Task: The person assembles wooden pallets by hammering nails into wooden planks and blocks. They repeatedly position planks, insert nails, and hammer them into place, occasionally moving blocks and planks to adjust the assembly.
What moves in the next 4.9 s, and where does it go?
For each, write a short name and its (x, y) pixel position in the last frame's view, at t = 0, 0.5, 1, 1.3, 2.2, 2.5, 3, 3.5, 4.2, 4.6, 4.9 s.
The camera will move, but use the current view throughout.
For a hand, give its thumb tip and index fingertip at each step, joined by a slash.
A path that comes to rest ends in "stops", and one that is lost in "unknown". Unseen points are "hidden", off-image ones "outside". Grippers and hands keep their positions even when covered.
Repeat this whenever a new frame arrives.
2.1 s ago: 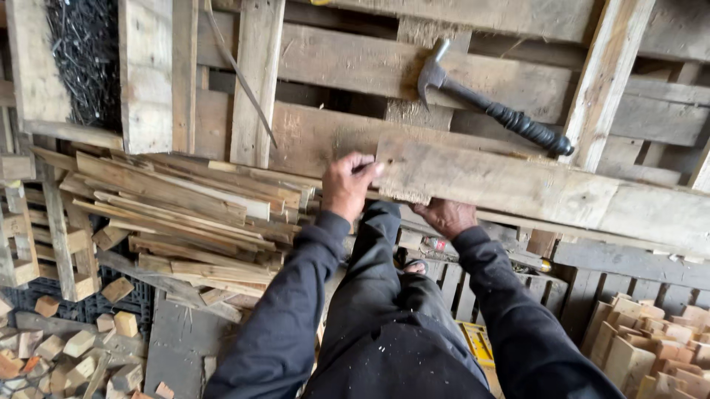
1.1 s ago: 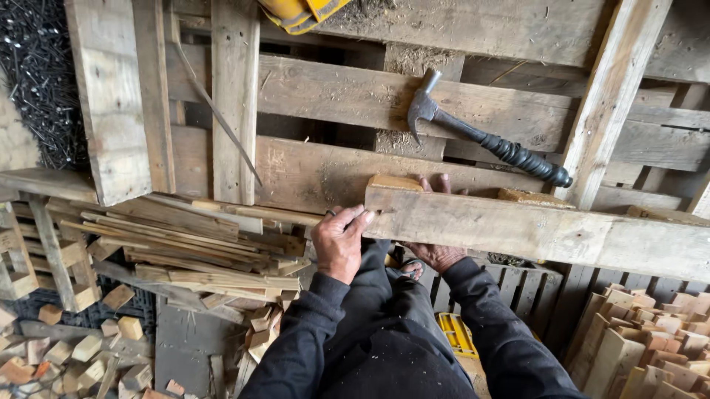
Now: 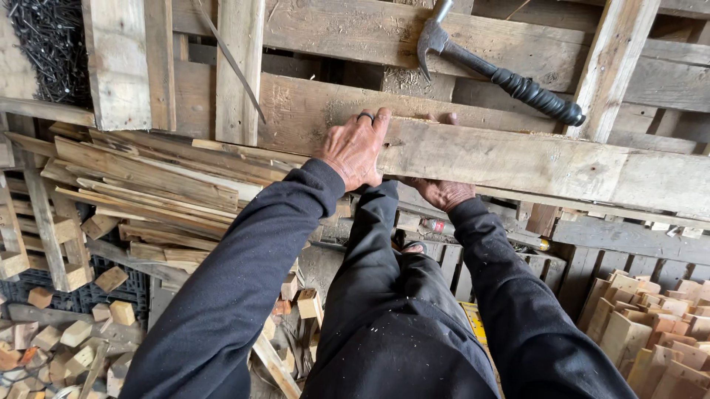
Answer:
wooden plank with blocks attached: (544, 166) (546, 166) (555, 164) (555, 164) (555, 164) (555, 164) (562, 156) (565, 162) stops
claw hammer with black grip: (495, 75) (495, 75) (495, 75) (495, 75) (514, 47) (477, 202) (467, 207) (473, 223) (470, 201) (475, 211) (469, 213)
handful of dark nails: hidden hidden (311, 173) (348, 188) (345, 182) (374, 188) (385, 173) (397, 154) (403, 148) (368, 133) (370, 127)
left hand: (375, 177)/(381, 111) (378, 178)/(384, 109) (305, 156)/(312, 150) (335, 176)/(342, 171) (333, 158)/(349, 158) (369, 166)/(378, 166) (398, 134)/(397, 141) (421, 146)/(420, 137) (425, 146)/(425, 138) (388, 128)/(378, 124) (390, 128)/(379, 124)
right hand: (393, 178)/(418, 121) (389, 175)/(407, 123) (422, 222)/(435, 177) (459, 186)/(455, 160) (519, 111)/(534, 104) (467, 244)/(467, 249) (459, 250)/(465, 251) (461, 258)/(467, 262) (471, 252)/(481, 265) (470, 254)/(472, 269) (467, 253)/(468, 269)

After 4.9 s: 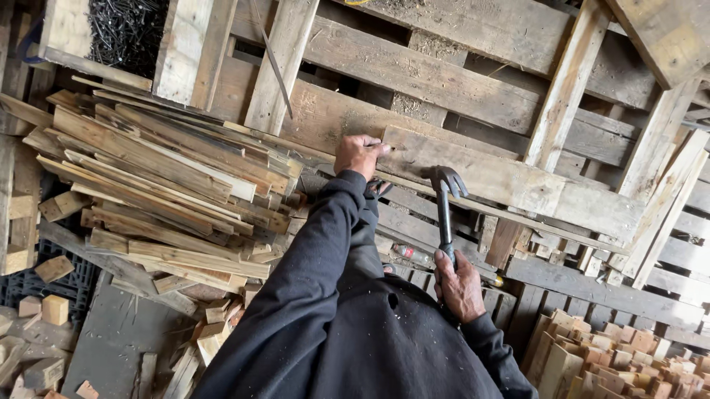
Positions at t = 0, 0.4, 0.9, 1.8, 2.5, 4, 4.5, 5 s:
claw hammer with black grip: (445, 222) (664, 310) (681, 264) (460, 201) (449, 213) (471, 162) (455, 181) (430, 189)
left hand: (389, 147)/(380, 144) (373, 121)/(362, 127) (369, 127)/(361, 138) (361, 115)/(356, 121) (404, 138)/(406, 132) (362, 126)/(349, 120) (361, 126)/(351, 120) (358, 129)/(359, 129)
right hand: (440, 253)/(439, 268) (622, 327)/(568, 283) (610, 269)/(557, 237) (460, 246)/(464, 251) (445, 243)/(445, 252) (487, 189)/(479, 189) (463, 228)/(466, 219) (438, 217)/(441, 228)

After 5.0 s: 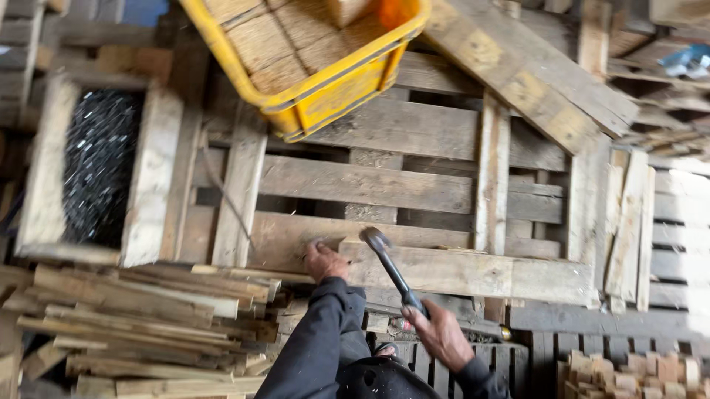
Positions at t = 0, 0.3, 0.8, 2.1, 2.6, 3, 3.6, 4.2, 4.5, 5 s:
wooden plank with blocks attached: (468, 274) (471, 279) (473, 281) (460, 331) outside outside outside outside outside hidden
claw hammer with black grip: (397, 277) (412, 188) (407, 159) stops
left hand: (318, 237)/(320, 235) (322, 242)/(319, 238) (285, 163)/(293, 169) (439, 380)/(418, 362) outside outside outside outside outside outside
right hand: (408, 307)/(415, 314) (416, 216)/(430, 209) (396, 251)/(395, 241) outside outside outside outside outside outside outside

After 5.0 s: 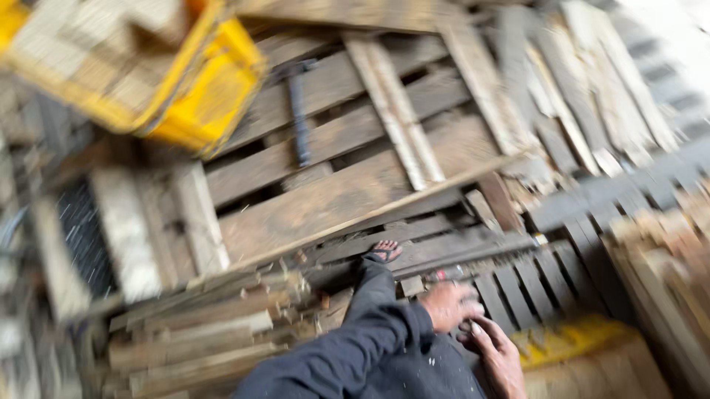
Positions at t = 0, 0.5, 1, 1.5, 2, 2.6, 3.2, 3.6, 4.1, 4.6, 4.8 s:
pressed wood-chip block: hidden hidden (89, 10) (112, 22) (162, 159) (322, 193) (311, 196) stops
pressed wood-chip block: hidden (170, 5) (170, 5) (166, 6) (161, 10) (345, 150) (361, 189) (354, 180) (358, 185) (362, 185) (356, 184)
pressed wood-chip block: hidden (77, 64) (77, 64) (77, 64) (77, 64) hidden hidden (73, 60) (120, 51) (237, 193) (261, 214)
left hand: (482, 309)/(479, 298) (326, 227)/(326, 217) (136, 49)/(85, 14) (149, 50)/(78, 5) (167, 163)/(145, 169) (332, 214)/(298, 175) (300, 177)/(276, 144) (100, 52)/(25, 51) (137, 68)/(86, 52) (203, 198)/(236, 179) (246, 209)/(248, 221)
right hand: (473, 320)/(468, 309) (374, 231)/(372, 229) (207, 75)/(202, 56) (169, 36)/outside (158, 33)/outside (339, 179)/(345, 130) (372, 210)/(360, 163) (366, 192)/(340, 146) (379, 195)/(356, 152) (376, 202)/(363, 157) (377, 195)/(356, 154)

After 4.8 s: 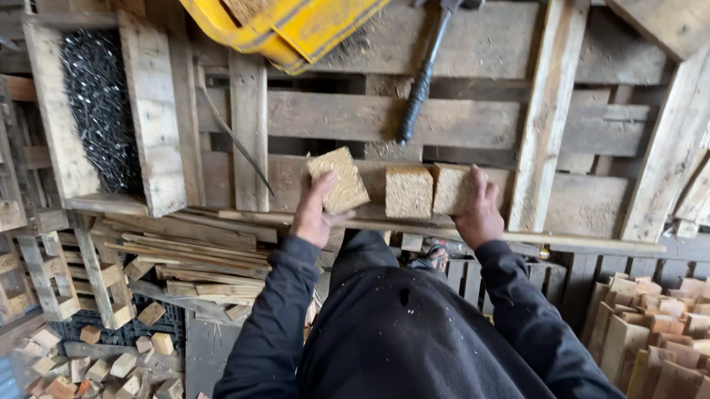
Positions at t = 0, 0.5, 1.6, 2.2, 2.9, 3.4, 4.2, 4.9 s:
pressed wood-chip block: (408, 192) (408, 192) (408, 192) (408, 192) (408, 192) (408, 192) (408, 192) (452, 201)
pressed wood-chip block: (453, 190) (454, 190) (452, 214) (526, 229) (529, 237) (591, 231) (608, 237) (618, 233)
pressed wood-chip block: (337, 181) (366, 198) (367, 193) (369, 200) stops
left hand: (327, 177)/(314, 171) (382, 224)/(346, 171) (390, 240)/(398, 176) (508, 240)/(503, 199) (513, 227)/(500, 216) (506, 255)/(500, 237) (566, 257)/(572, 224) (459, 194)/(423, 174)
right hand: (466, 211)/(475, 160) (470, 211)/(476, 159) (470, 239)/(470, 192) (530, 253)/(501, 234) (558, 243)/(504, 233) (555, 251)/(625, 232) (565, 246)/(647, 246) (469, 229)/(471, 198)

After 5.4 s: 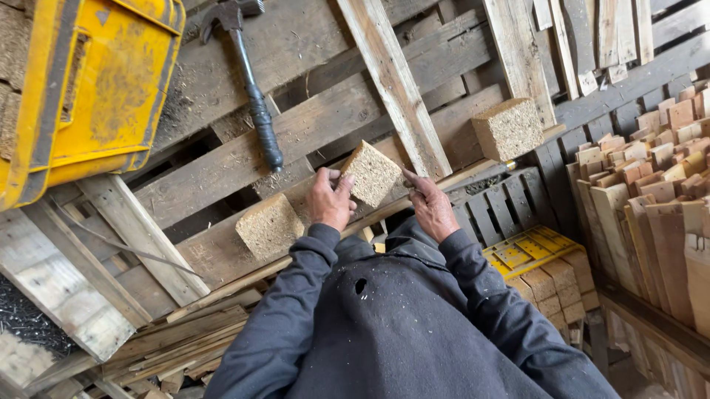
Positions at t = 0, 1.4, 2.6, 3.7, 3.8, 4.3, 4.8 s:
pressed wood-chip block: (371, 174) (395, 178) stops
pressed wood-chip block: (270, 226) (276, 195) (274, 227) (298, 210) (297, 202) (273, 197) (313, 219)
left hand: (353, 176)/(344, 178) (272, 208)/(272, 195) (287, 255)/(252, 222) (287, 199)/(291, 198) (284, 185)/(288, 186) (259, 165)/(260, 167) (301, 217)/(293, 195)
right hand: (410, 190)/(405, 169) (309, 176)/(307, 182) (313, 220)/(312, 198) (336, 205)/(333, 187) (338, 196)/(333, 180) (300, 187)/(297, 177) (333, 202)/(331, 187)

